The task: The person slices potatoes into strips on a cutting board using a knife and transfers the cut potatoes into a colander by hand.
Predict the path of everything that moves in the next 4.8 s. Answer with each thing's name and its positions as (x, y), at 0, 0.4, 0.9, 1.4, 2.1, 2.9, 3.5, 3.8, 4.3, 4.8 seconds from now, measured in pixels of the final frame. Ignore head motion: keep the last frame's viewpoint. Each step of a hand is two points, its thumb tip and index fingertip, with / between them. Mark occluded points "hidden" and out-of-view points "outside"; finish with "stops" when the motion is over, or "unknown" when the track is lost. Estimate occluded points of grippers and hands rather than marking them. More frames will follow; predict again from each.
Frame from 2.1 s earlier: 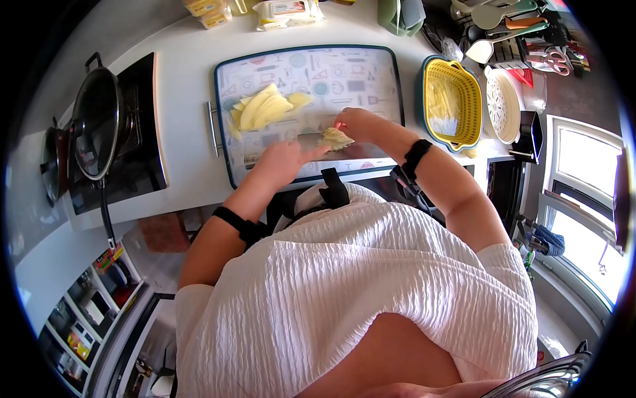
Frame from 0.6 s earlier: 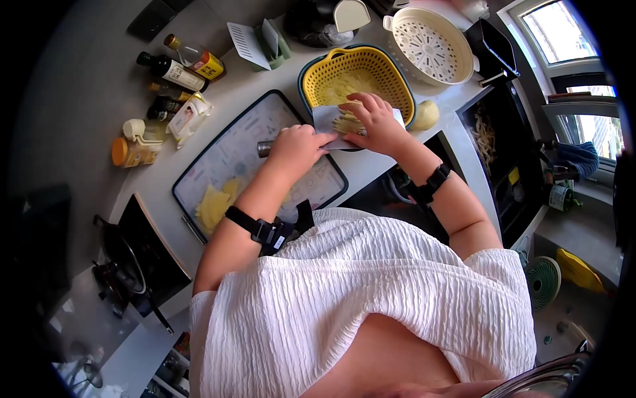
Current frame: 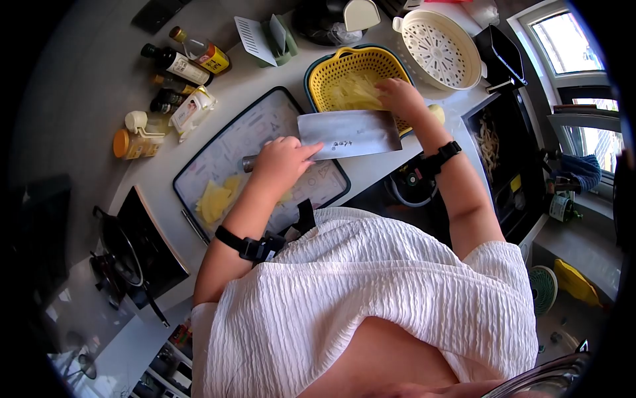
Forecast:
steel cleaver: (333, 137) (282, 170) (209, 213) (207, 256) (198, 267) (201, 258) (211, 249) (213, 255) (221, 253) (225, 257)
left hand: (309, 163)/(320, 146) (254, 210)/(260, 190) (209, 254)/(203, 241) (206, 291)/(201, 280) (203, 298)/(199, 287) (206, 291)/(202, 280) (204, 284)/(200, 272) (208, 291)/(204, 279) (218, 290)/(214, 279) (225, 295)/(222, 285)
right hand: (381, 98)/(378, 87) (392, 102)/(388, 86) (350, 152)/(343, 143) (298, 153)/(295, 149) (286, 170)/(281, 166) (364, 105)/(368, 89) (285, 204)/(284, 194) (293, 196)/(292, 192) (287, 197)/(282, 187) (280, 191)/(280, 184)

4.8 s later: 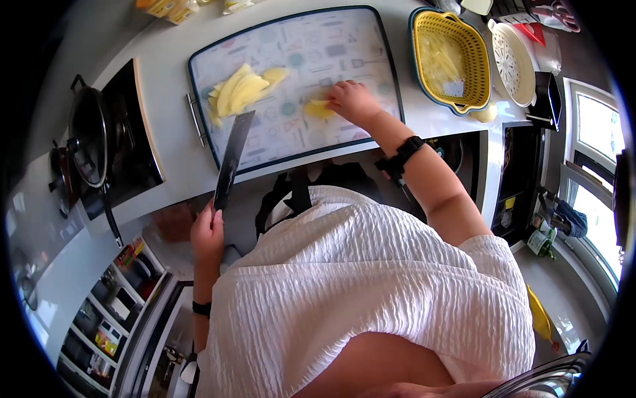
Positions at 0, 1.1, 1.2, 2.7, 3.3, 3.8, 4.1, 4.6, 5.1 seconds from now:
steel cleaver: (232, 163) (250, 159) (251, 157) (315, 116) (310, 125) (317, 121) (305, 128) (305, 132) (307, 125)
small stack of potato slices: (320, 108) (321, 108) (318, 108) (320, 129) (319, 119) stops
left hand: (218, 214)/(215, 199) (238, 209)/(233, 197) (238, 207)/(234, 195) (267, 140)/(282, 125) (265, 148)/(297, 133) (270, 141)/(298, 132) (256, 151)/(288, 138) (256, 153)/(285, 144) (257, 146)/(288, 132)
right hand: (329, 105)/(330, 98) (327, 114)/(326, 99) (326, 118)/(324, 103) (326, 132)/(321, 122) (328, 137)/(324, 132) (327, 140)/(323, 135) (328, 140)/(325, 134) (329, 140)/(325, 132) (326, 138)/(320, 132)

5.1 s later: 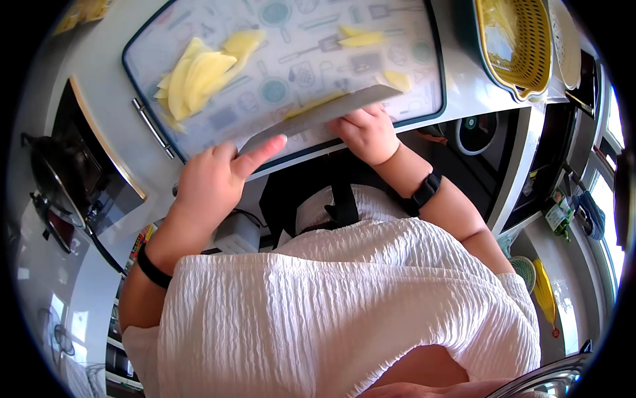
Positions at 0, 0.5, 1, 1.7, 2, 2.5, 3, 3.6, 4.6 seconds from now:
steel cleaver: (306, 118) (305, 98) (305, 116) (319, 106) (315, 110) (303, 132) (309, 129) (302, 135) (303, 126)
small stack of potato slices: (318, 103) (312, 114) (327, 115) (330, 105) (328, 108) (312, 109) (317, 107) (310, 109) (317, 109)
left hand: (237, 160)/(279, 138) (238, 148)/(261, 114) (238, 150)/(264, 122) (240, 164)/(278, 133) (234, 167)/(273, 141) (248, 178)/(253, 164) (253, 173)/(263, 158) (228, 177)/(268, 159) (235, 166)/(266, 150)
right hand: (337, 126)/(327, 118) (329, 122)/(325, 116) (371, 157)/(372, 149) (329, 125)/(331, 118) (335, 127)/(331, 117) (334, 130)/(328, 120) (335, 131)/(331, 123) (332, 131)/(326, 120) (335, 131)/(335, 122)

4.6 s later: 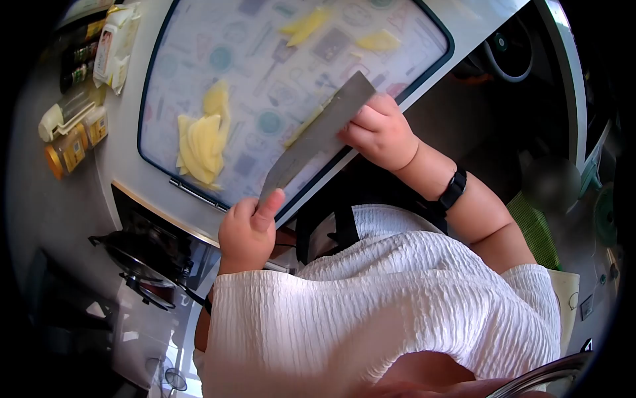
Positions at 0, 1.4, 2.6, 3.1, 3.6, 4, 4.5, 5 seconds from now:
steel cleaver: (311, 142) (313, 158) (318, 144) (305, 124) (312, 128) (316, 131) (298, 120) (294, 121)
small stack of potato slices: (307, 123) (313, 128) (317, 122) (325, 115) (329, 117) (318, 126) (319, 111) (317, 109)
left hand: (268, 206)/(280, 186) (270, 219)/(282, 203) (264, 212)/(286, 186) (254, 203)/(261, 177) (256, 209)/(270, 177) (261, 209)/(282, 179) (254, 204)/(257, 179) (252, 203)/(257, 176)
right hand: (343, 133)/(335, 125) (347, 133)/(339, 126) (347, 134)/(340, 126) (345, 130)/(340, 120) (339, 133)/(338, 122) (344, 131)/(345, 117) (354, 131)/(356, 117) (332, 137)/(326, 112)

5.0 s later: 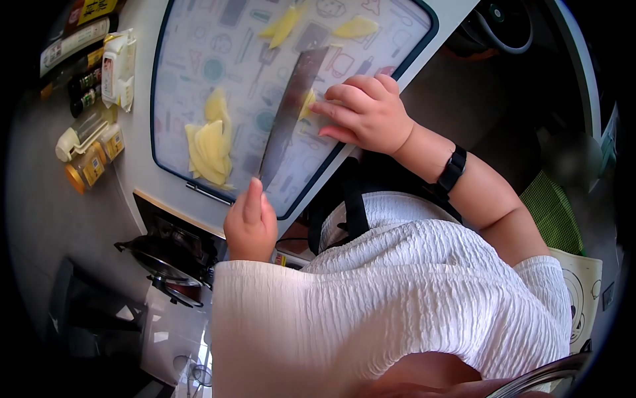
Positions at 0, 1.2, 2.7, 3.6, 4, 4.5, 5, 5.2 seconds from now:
steel cleaver: (288, 117) (295, 117) (289, 109) (292, 106) (316, 109) (322, 109) (321, 109) (319, 115)
left hand: (258, 199)/(255, 173) (263, 194)/(261, 171) (253, 194)/(251, 164) (255, 193)/(256, 163) (273, 196)/(278, 164) (277, 195)/(286, 161) (275, 191)/(288, 158) (275, 189)/(286, 162)
right hand: (328, 129)/(316, 105) (329, 129)/(321, 106) (329, 132)/(322, 108) (331, 133)/(332, 108) (345, 134)/(344, 116) (348, 127)/(339, 107) stops

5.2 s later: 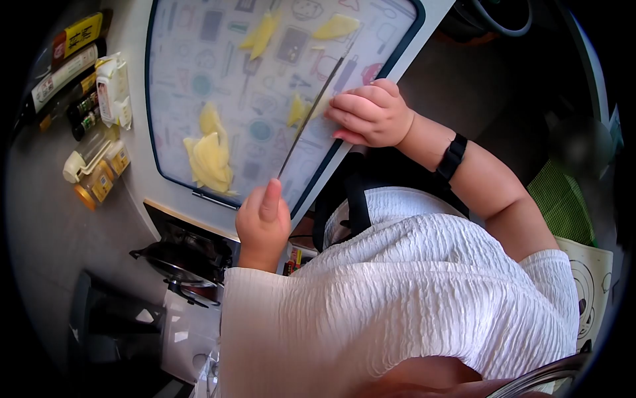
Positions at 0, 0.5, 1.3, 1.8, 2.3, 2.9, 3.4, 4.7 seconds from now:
steel cleaver: (308, 120) (317, 110) (319, 111) (289, 130) (233, 202) (244, 209) (244, 205) (253, 178)
small stack of potato slices: (301, 110) (303, 111) (303, 111) (317, 110) (300, 104) (289, 119) outside hidden
left hand: (273, 196)/(276, 173) (276, 195)/(283, 165) (277, 193)/(286, 163) (271, 191)/(253, 176) (254, 237)/(222, 232) (275, 246)/(241, 243) (292, 246)/(254, 245) (299, 232)/(258, 225)
right hand: (338, 128)/(330, 110) (338, 128)/(331, 111) (337, 126)/(332, 111) (344, 128)/(325, 112) (323, 98)/(319, 95) (304, 109)/(295, 109) outside (327, 3)/(306, 8)

